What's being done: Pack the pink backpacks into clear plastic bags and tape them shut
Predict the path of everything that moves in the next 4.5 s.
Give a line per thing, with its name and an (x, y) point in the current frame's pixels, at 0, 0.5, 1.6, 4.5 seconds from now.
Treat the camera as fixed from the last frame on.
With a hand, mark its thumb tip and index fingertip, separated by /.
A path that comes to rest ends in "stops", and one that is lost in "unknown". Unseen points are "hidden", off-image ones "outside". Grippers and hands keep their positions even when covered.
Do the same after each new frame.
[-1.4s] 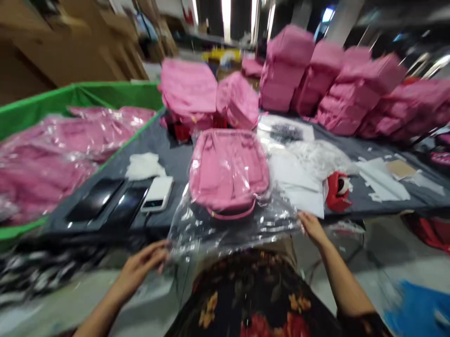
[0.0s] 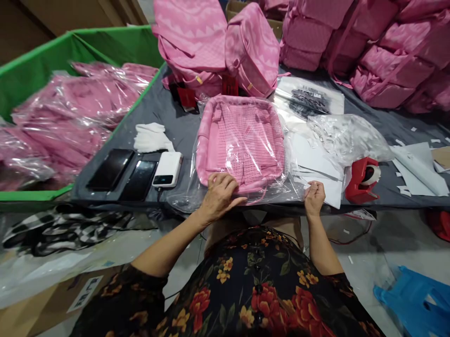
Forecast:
left hand: (245, 195)/(236, 189) (244, 184)/(233, 188) (250, 188)/(233, 190) (210, 184)/(211, 183)
right hand: (315, 179)/(310, 184) (315, 175)/(309, 180) (378, 197)/(377, 206) (347, 190)/(350, 203)

